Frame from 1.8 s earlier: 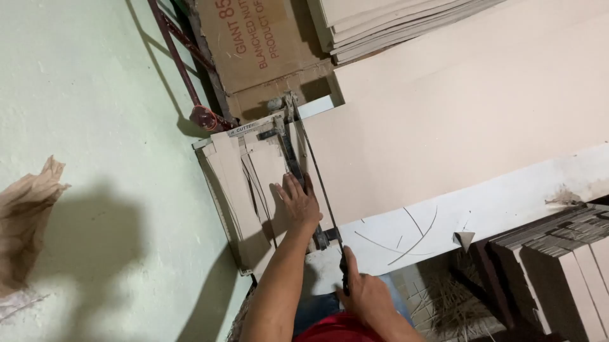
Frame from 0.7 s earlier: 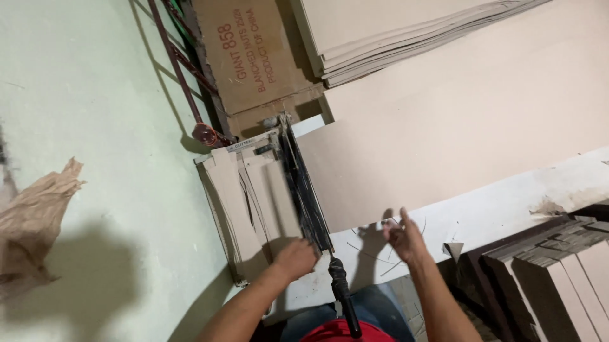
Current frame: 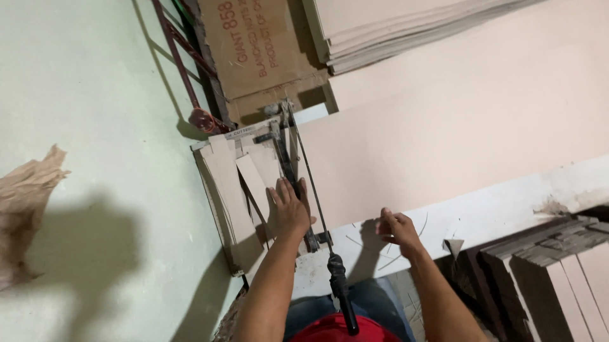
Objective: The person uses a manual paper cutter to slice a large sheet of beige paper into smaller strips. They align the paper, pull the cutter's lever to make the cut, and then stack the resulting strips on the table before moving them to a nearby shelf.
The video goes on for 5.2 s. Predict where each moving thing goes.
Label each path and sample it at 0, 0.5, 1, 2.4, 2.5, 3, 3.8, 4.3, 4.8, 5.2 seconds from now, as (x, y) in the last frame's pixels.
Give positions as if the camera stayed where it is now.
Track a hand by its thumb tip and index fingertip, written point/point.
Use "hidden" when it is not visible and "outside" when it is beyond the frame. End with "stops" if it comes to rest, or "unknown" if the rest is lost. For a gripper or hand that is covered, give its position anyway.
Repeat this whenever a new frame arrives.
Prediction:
paper cutter lever with black handle: (325, 233) (323, 216) (325, 215) (327, 232) (327, 232) (325, 215) (328, 233) (328, 233) (328, 233) (326, 222)
large beige paper sheet: (462, 138) (456, 137) (456, 137) (455, 141) (455, 143) (453, 138) (461, 146) (449, 158) (437, 146) (435, 142)
beige paper strip: hidden (305, 181) (307, 180) (251, 181) (251, 181) (251, 181) hidden hidden hidden hidden
beige paper strip: hidden hidden hidden hidden hidden (307, 180) (269, 182) (266, 179) hidden hidden
left hand: (317, 218)/(298, 184) (313, 220)/(300, 178) (315, 219)/(301, 177) (314, 220)/(293, 193) (315, 221)/(293, 191) (316, 219)/(305, 176) (294, 216)/(278, 191) (296, 207)/(286, 180) (317, 216)/(301, 180) (312, 218)/(298, 199)
right hand: (382, 210)/(380, 220) (338, 279)/(341, 247) (339, 282)/(341, 244) (365, 234)/(364, 234) (341, 262)/(345, 236) (333, 279)/(340, 246) (409, 213)/(410, 224) (385, 226)/(384, 232) (378, 214)/(375, 222) (324, 289)/(338, 246)

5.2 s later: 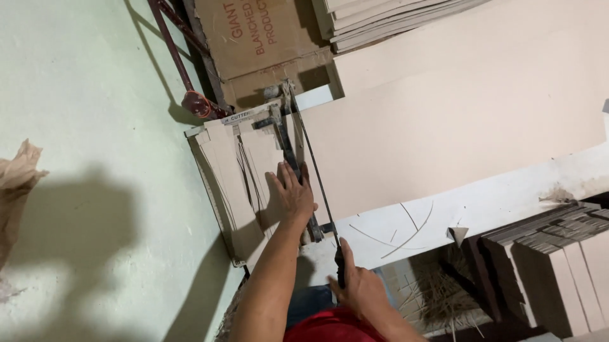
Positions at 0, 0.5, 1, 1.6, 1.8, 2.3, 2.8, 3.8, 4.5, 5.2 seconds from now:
paper cutter lever with black handle: (329, 212) (330, 213) (332, 222) (332, 222) (329, 212) (328, 205) (331, 224) stops
large beige paper sheet: (451, 129) (462, 129) (461, 126) (441, 131) (440, 127) (445, 127) (445, 127) (456, 143) (440, 132) (440, 133)
beige paper strip: hidden (311, 171) (258, 191) (249, 188) stops
beige paper strip: hidden hidden hidden hidden hidden (309, 169) (307, 174) (282, 191) (275, 186) (273, 186)
left hand: (315, 207)/(299, 188) (321, 203)/(327, 178) (288, 241)/(293, 229) (317, 209)/(297, 185) (317, 213)/(298, 194) (316, 211)/(303, 167) (328, 213)/(325, 220) (292, 235)/(297, 225) (290, 212)/(292, 197) (273, 197)/(269, 172)
right hand: (329, 281)/(343, 237) (336, 276)/(352, 236) (405, 197)/(406, 204) (366, 221)/(365, 224) (326, 281)/(342, 235) (339, 265)/(342, 235) (349, 249)/(352, 233) (430, 204)/(437, 214) (392, 199)/(391, 204) (393, 199)/(393, 205)

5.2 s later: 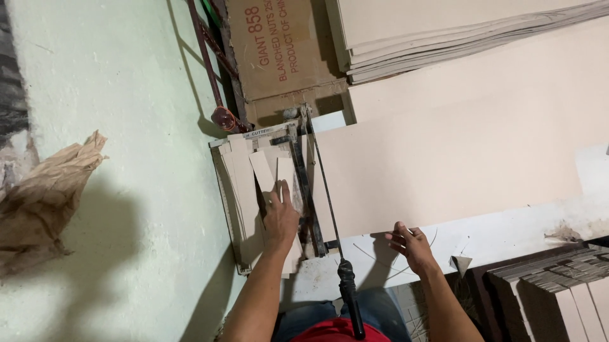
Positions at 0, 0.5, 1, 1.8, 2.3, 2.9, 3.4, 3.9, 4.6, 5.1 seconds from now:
paper cutter lever with black handle: (337, 237) (337, 237) (337, 229) (338, 240) (338, 240) (338, 240) (338, 240) (334, 221) (337, 241) (337, 241)
large beige paper sheet: (446, 162) (445, 162) (447, 160) (451, 163) (449, 163) (439, 183) (435, 166) (438, 162) (443, 173) (429, 186)
beige paper strip: hidden hidden hidden (308, 202) (278, 199) (278, 187) hidden hidden hidden hidden
beige paper strip: hidden hidden hidden hidden hidden hidden hidden (321, 187) (277, 197) (274, 186)
left hand: (285, 208)/(284, 184) (326, 216)/(318, 181) (316, 218)/(313, 191) (325, 251)/(323, 256) (297, 236)/(296, 234) (320, 219)/(316, 194) (322, 227)/(305, 206) (323, 227)/(314, 185) (296, 244)/(302, 241) (320, 213)/(315, 186)
right hand: (399, 221)/(398, 228) (399, 222)/(397, 228) (338, 291)/(348, 253) (346, 241)/(344, 223) (408, 217)/(415, 227) (391, 239)/(388, 244) (368, 242)/(370, 245) (342, 286)/(347, 251) (413, 220)/(412, 230) (394, 234)/(388, 245)

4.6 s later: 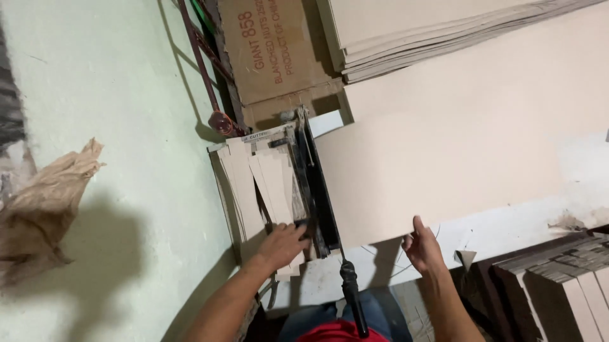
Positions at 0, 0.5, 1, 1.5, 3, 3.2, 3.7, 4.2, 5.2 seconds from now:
paper cutter lever with black handle: (339, 238) (339, 238) (339, 238) (337, 226) (341, 238) (341, 238) (337, 221) (341, 240) (336, 226)
large beige paper sheet: (442, 165) (429, 179) (424, 159) (424, 160) (417, 160) (417, 158) (423, 158) (423, 158) (410, 161)
beige paper strip: hidden hidden hidden hidden hidden hidden (321, 185) (303, 195) hidden
left hand: (298, 244)/(304, 241) (321, 211)/(314, 185) (328, 221)/(316, 183) (323, 222)/(312, 184) (329, 219)/(312, 189) (324, 222)/(307, 197) (326, 223)/(314, 179) (319, 246)/(317, 250) (328, 229)/(308, 199)
right hand: (414, 215)/(414, 224) (397, 229)/(391, 240) (394, 224)/(386, 235) (331, 287)/(351, 247) (386, 216)/(385, 234) (359, 239)/(362, 239) (349, 280)/(350, 249) (406, 216)/(418, 222) (327, 285)/(349, 244)

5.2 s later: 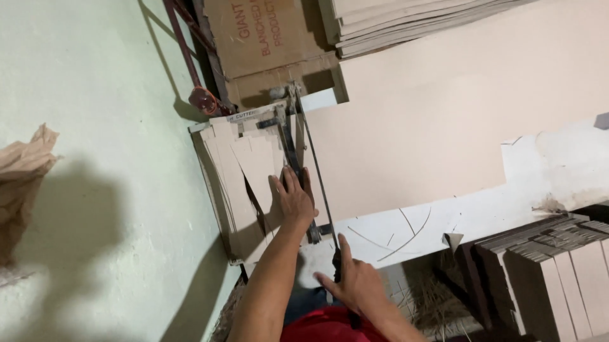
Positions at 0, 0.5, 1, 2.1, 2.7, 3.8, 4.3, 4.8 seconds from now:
paper cutter lever with black handle: (328, 214) (326, 199) (332, 227) stops
large beige paper sheet: (405, 146) (409, 142) (409, 142) (400, 163) (398, 153) (404, 150) (416, 146) (514, 180)
beige paper strip: hidden (311, 164) (307, 176) hidden hidden hidden hidden hidden
beige paper strip: hidden hidden hidden hidden hidden (281, 184) (269, 182) (272, 175)
left hand: (319, 215)/(298, 185) (319, 212)/(306, 168) (319, 208)/(314, 212) (302, 217)/(307, 196) (312, 210)/(295, 202) (307, 237)/(309, 239) (293, 206)/(271, 183) (282, 210)/(267, 178)
right hand: (319, 274)/(342, 232) (337, 260)/(343, 235) (368, 223)/(369, 224) (392, 221)/(392, 223) (349, 238)/(354, 229) (394, 214)/(394, 215) (454, 186)/(461, 191) outside

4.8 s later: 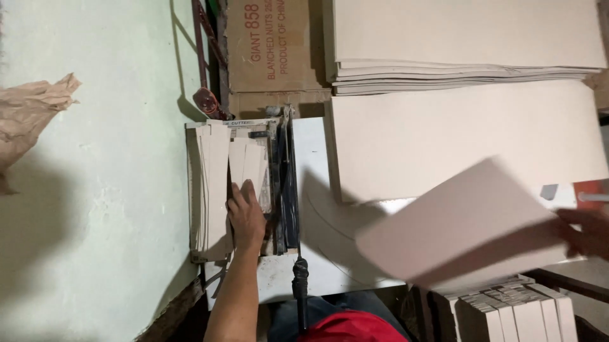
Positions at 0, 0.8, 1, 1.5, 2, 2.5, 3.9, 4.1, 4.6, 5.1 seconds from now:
paper cutter lever with black handle: (299, 237) (299, 237) (299, 237) (299, 237) (299, 237) (298, 230) (299, 237) (299, 237) (298, 225) (298, 225)
large beige paper sheet: (466, 225) (418, 184) (408, 184) (368, 192) (365, 183) (366, 181) (363, 196) (360, 183) stops
left hand: (255, 216)/(248, 182) (279, 264)/(269, 235) (273, 265)/(264, 236) (274, 253)/(272, 230) (289, 214)/(283, 182) (287, 218)/(283, 177) (270, 222)/(274, 205) (288, 217)/(282, 185) (288, 223)/(278, 198) (288, 223)/(283, 180)
right hand: (552, 222)/(551, 213) (411, 226)/(411, 236) (390, 232)/(400, 236) (332, 242)/(335, 248) (331, 229)/(332, 238) (296, 252)/(308, 238) (344, 240)/(344, 249) (341, 229)/(338, 235) (282, 289)/(306, 253) (300, 283)/(306, 255)

